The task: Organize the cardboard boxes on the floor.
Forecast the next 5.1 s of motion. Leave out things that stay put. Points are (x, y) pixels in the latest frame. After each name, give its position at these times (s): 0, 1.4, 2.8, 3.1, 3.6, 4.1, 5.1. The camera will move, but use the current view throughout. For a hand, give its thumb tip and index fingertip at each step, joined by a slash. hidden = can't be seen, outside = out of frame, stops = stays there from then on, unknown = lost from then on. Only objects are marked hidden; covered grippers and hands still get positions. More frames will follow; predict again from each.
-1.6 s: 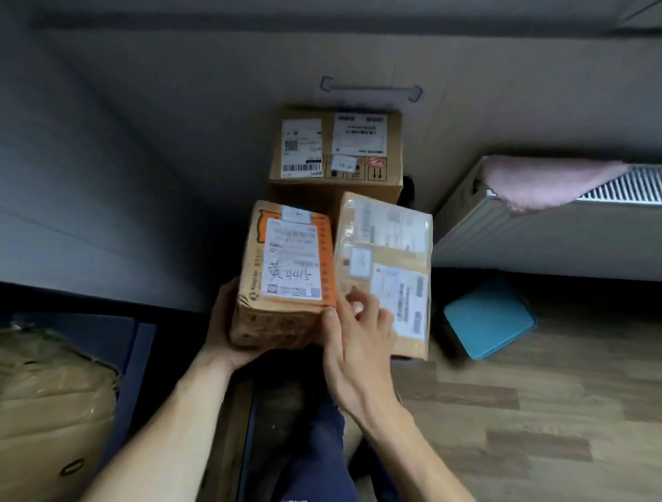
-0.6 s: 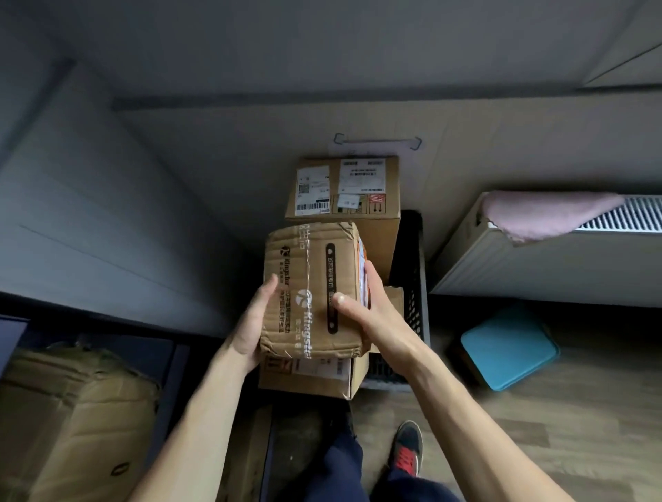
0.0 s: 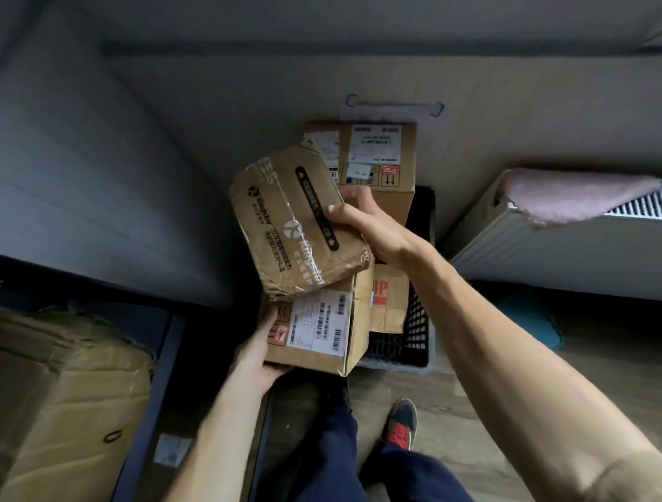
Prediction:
small cardboard box with orange end: (299, 220) (422, 206) (443, 288) (460, 338) (351, 374) (332, 326) (324, 332)
medium cardboard box with white labels: (319, 321) (333, 236) (344, 249) stops
left hand: (285, 305)/(287, 324) (333, 199)/(319, 195) (339, 309)/(338, 321) (428, 386)/(369, 322) (312, 342)/(331, 358) (311, 322)/(302, 315) (271, 376)/(267, 375)
right hand: (323, 211)/(338, 201) (436, 218)/(438, 224) (462, 322)/(458, 302) (471, 370)/(472, 344) (399, 368)/(390, 362) (363, 339)/(371, 325) (326, 363)/(334, 360)

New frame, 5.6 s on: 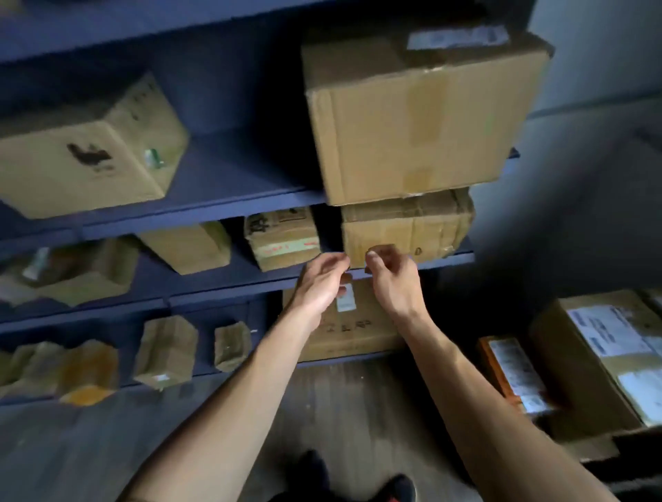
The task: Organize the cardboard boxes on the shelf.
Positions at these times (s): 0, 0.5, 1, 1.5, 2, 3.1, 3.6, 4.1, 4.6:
left hand: (347, 257)/(350, 258) outside outside outside outside outside outside outside outside
right hand: (371, 253)/(367, 258) outside outside outside outside outside outside outside outside

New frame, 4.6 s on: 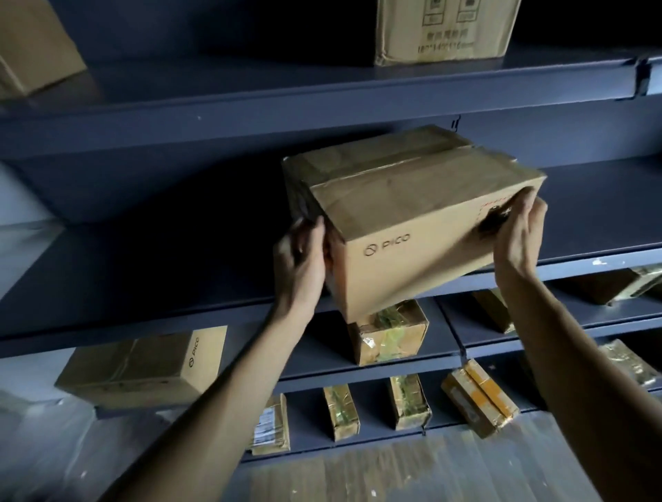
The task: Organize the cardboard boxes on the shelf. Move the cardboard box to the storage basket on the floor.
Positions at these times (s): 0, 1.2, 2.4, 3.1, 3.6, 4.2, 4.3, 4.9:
PICO cardboard box with white labels: (409, 217) (369, 227) (357, 223) (362, 225) (418, 238) outside outside outside
left hand: (320, 217)/(320, 234) (268, 211)/(275, 233) (331, 247)/(319, 215) (261, 229)/(276, 231) (336, 266)/(361, 274) outside outside outside
right hand: (536, 187)/(515, 194) (479, 214)/(452, 193) (387, 236)/(399, 218) (472, 222)/(456, 223) (532, 256)/(495, 257) outside outside outside

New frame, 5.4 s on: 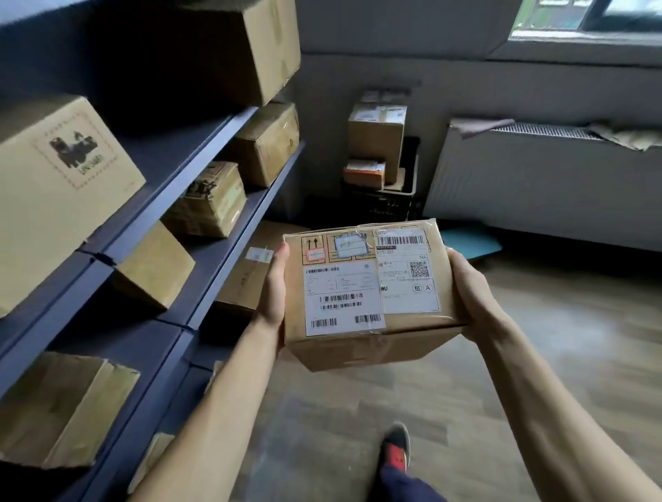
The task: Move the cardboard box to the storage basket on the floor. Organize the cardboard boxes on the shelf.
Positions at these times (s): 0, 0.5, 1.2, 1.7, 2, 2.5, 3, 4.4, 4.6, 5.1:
PICO cardboard box with white labels: (370, 293) (415, 180) (434, 106) (430, 95) (424, 97) (425, 110) (435, 111) (437, 115) (437, 115) hidden
left hand: (285, 248)/(323, 254) (370, 139)/(392, 145) (415, 83)/(424, 95) (429, 77)/(436, 87) (424, 77)/(432, 86) (432, 93)/(430, 101) (447, 98)/(442, 107) (378, 105)/(375, 113) (356, 112)/(343, 123) (322, 124)/(297, 154)
right hand: (439, 248)/(416, 263) (465, 133)/(459, 154) (462, 66)/(464, 79) (440, 50)/(441, 61) (432, 56)/(433, 64) (435, 80)/(435, 80) (451, 82)/(452, 84) (393, 96)/(388, 96) (363, 112)/(356, 109) (327, 124)/(306, 126)

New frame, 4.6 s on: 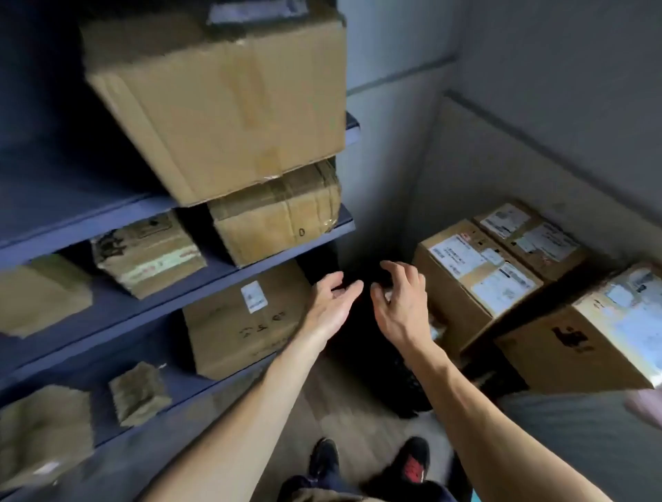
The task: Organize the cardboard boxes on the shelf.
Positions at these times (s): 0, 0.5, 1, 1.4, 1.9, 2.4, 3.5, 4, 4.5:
left hand: (358, 281)/(343, 274) (89, 355)/(63, 353) outside outside outside outside outside unknown
right hand: (374, 286)/(381, 267) (90, 364)/(100, 321) outside outside outside outside outside unknown

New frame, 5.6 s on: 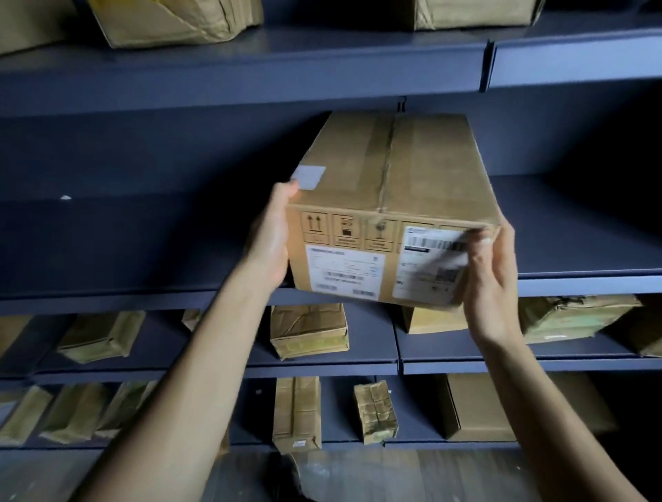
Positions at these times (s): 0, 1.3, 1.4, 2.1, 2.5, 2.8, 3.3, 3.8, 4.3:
PICO cardboard box with white labels: (393, 212) (416, 206) (409, 205) (405, 193) (405, 194) (381, 192) stops
left hand: (303, 181)/(319, 191) (385, 266)/(379, 246) (377, 270)/(370, 248) (371, 273)/(349, 267) (345, 297)/(329, 265) (390, 340)/(366, 306) outside outside outside
right hand: (480, 234)/(470, 213) (518, 240)/(504, 251) (504, 239)/(490, 251) (466, 262)/(474, 255) (473, 267)/(482, 270) (513, 320)/(524, 307) outside outside outside

